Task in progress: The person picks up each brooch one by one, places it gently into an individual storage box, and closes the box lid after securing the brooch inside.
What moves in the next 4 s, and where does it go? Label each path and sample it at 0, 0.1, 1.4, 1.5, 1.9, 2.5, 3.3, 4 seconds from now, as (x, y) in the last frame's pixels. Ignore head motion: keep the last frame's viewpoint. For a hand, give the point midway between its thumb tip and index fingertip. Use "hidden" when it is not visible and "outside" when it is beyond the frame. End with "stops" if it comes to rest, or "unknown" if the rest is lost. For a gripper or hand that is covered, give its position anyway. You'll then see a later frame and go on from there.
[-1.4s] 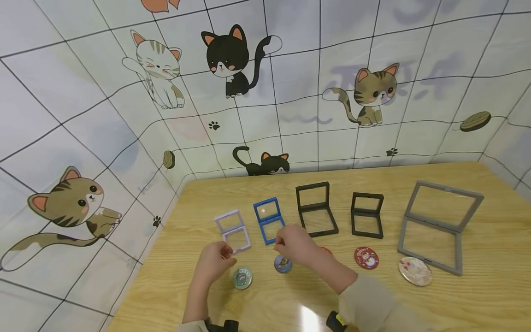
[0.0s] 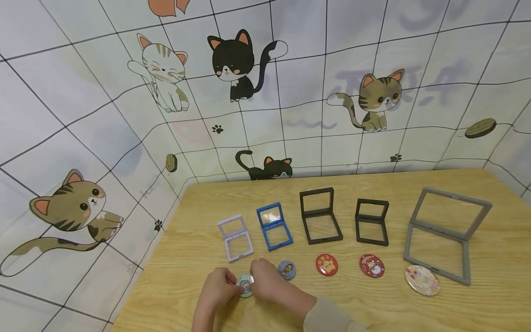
round green brooch: (246, 285) (245, 285) (241, 270) (241, 269) (241, 266) (239, 261) (239, 257) (238, 254)
left hand: (242, 289) (242, 289) (238, 271) (237, 270) (236, 267) (236, 262) (235, 258) (234, 254)
right hand: (254, 285) (254, 284) (250, 268) (250, 267) (249, 264) (248, 260) (248, 255) (246, 252)

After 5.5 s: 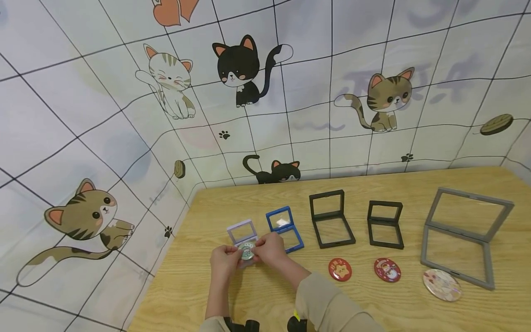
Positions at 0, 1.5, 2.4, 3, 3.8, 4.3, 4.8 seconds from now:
left hand: (243, 252) (245, 251) (245, 251) (245, 252) (235, 243) (232, 228) (234, 230)
right hand: (256, 249) (257, 248) (258, 248) (257, 248) (264, 255) (266, 261) (265, 261)

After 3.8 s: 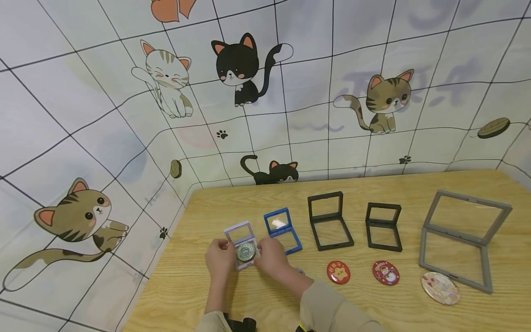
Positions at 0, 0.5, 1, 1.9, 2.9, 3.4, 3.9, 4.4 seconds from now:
left hand: (232, 245) (229, 229) (231, 232) (231, 235) (235, 243) (238, 252) stops

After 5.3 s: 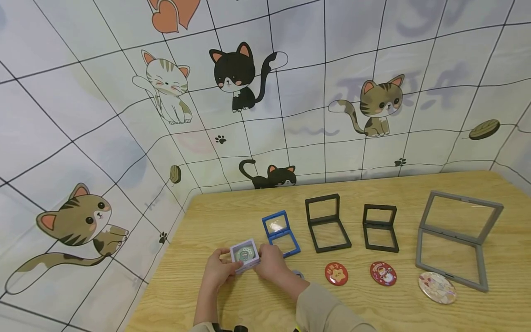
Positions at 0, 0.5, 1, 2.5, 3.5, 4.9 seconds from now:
left hand: (239, 258) (239, 257) (239, 257) (241, 253) (289, 281) (286, 275)
right hand: (260, 264) (259, 264) (259, 265) (278, 261) (307, 281) (301, 277)

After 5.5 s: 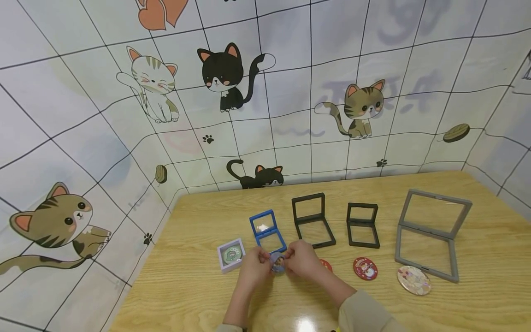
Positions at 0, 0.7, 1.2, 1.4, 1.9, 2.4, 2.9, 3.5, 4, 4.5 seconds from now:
round blue brooch: (278, 262) (276, 251) (275, 247) (274, 247) (273, 241) stops
left hand: (274, 263) (272, 250) (271, 246) (270, 245) (270, 243) stops
right hand: (286, 264) (285, 251) (284, 246) (283, 245) (282, 241) stops

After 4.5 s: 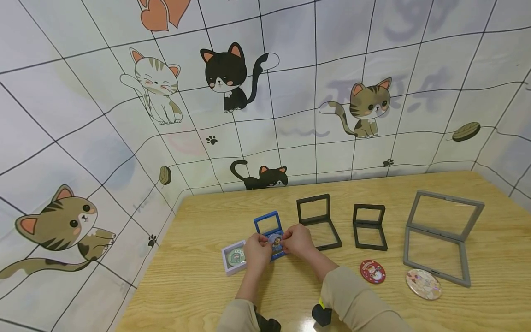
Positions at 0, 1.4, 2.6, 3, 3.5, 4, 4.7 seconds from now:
left hand: (273, 243) (273, 244) (274, 245) (264, 232) (264, 223) (271, 229) (271, 239)
right hand: (284, 243) (285, 242) (286, 244) (289, 247) (292, 252) stops

